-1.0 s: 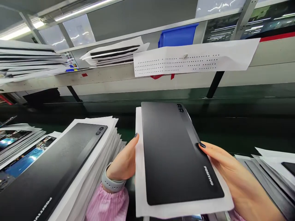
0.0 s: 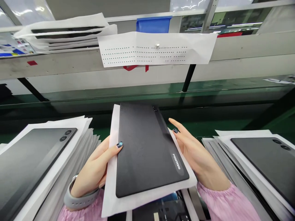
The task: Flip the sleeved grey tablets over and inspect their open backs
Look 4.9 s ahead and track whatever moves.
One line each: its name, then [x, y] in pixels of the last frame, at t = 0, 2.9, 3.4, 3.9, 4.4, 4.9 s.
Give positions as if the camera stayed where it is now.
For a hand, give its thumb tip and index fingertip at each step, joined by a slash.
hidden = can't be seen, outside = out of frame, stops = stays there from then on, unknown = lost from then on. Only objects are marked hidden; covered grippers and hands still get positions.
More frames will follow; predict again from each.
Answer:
grey tablet back housing: [147, 149] [146, 180] [144, 179] [137, 174] [136, 146] [141, 143]
white protective sleeve: [112, 160] [141, 137] [140, 137] [140, 130] [107, 149] [120, 158]
right hand: [170, 129]/[167, 120] [188, 183]/[208, 183] [202, 190]/[206, 189] [191, 152]/[197, 156] [164, 144]/[173, 152] [166, 137]/[174, 146]

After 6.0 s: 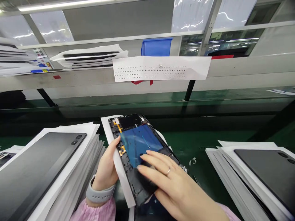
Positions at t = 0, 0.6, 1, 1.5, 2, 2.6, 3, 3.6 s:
grey tablet back housing: [138, 150] [136, 155] [142, 156] [151, 164] [163, 197] stops
white protective sleeve: [120, 166] [106, 165] [109, 165] [116, 169] [133, 199] [134, 198] [136, 183] [136, 183]
left hand: [120, 139]/[130, 134] [111, 142]/[116, 139] [114, 143]/[112, 142] [127, 148]/[133, 148] [140, 175]/[138, 166] [136, 177]/[130, 162] [140, 186]/[133, 164] [139, 179]/[131, 165]
right hand: [162, 181]/[140, 172] [162, 181]/[152, 191] [177, 147]/[175, 149] [178, 159]/[172, 135] [189, 196]/[183, 171] [188, 199]/[183, 179] [195, 178]/[190, 172] [188, 175]/[182, 164]

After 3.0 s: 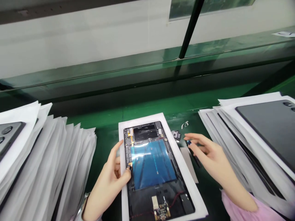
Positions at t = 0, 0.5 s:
left hand: [130, 164]/[121, 142] [128, 157]/[119, 143]
right hand: [188, 143]/[184, 138] [181, 140]/[174, 131]

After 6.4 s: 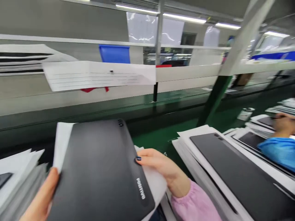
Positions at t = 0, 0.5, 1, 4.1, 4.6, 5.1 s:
grey tablet back housing: [99, 175] [107, 182] [106, 177] [111, 197] [114, 197] [111, 180]
white protective sleeve: [61, 147] [52, 207] [55, 206] [110, 149] [110, 149] [66, 160]
right hand: [136, 160]/[134, 165] [134, 156]/[129, 161] [139, 143]/[142, 147] [144, 171]/[172, 184] [150, 165]/[177, 188] [154, 149]/[153, 149]

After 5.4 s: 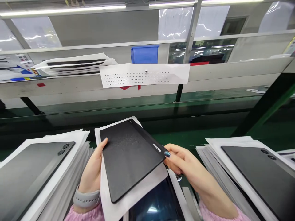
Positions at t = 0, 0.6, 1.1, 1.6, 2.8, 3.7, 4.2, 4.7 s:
grey tablet back housing: [130, 155] [160, 134] [133, 158] [130, 158] [145, 167] [161, 170] [166, 172] [171, 171]
white protective sleeve: [104, 175] [134, 169] [102, 175] [99, 174] [109, 180] [121, 163] [123, 167] [128, 166]
left hand: [111, 143]/[122, 139] [113, 143]/[125, 139] [109, 144]/[123, 137] [106, 144]/[122, 128] [118, 145]/[136, 146] [136, 168]/[139, 151] [138, 177]/[141, 153] [135, 169]/[135, 148]
right hand: [161, 150]/[162, 159] [171, 149]/[167, 136] [156, 191]/[147, 193] [148, 196]/[142, 202] [161, 147]/[156, 142] [177, 147]/[170, 138] [180, 147]/[173, 137] [184, 145]/[177, 135]

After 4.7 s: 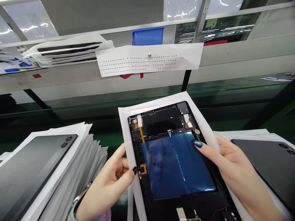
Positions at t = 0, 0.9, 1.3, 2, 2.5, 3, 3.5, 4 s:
grey tablet back housing: [177, 166] [176, 167] [177, 168] [178, 169] [177, 169] [177, 171] [180, 176] [181, 177]
white protective sleeve: [131, 160] [130, 159] [130, 158] [128, 159] [129, 160] [128, 159] [127, 165] [125, 165]
left hand: [137, 164]/[138, 142] [143, 163]/[137, 144] [140, 163]/[132, 141] [139, 163]/[132, 141] [142, 162]/[136, 144] [141, 164]/[136, 143] [137, 172]/[136, 147] [138, 171]/[136, 149]
right hand: [193, 139]/[184, 127] [195, 144]/[187, 131] [196, 146]/[189, 134] [194, 144]/[187, 133] [191, 150]/[186, 134] unknown

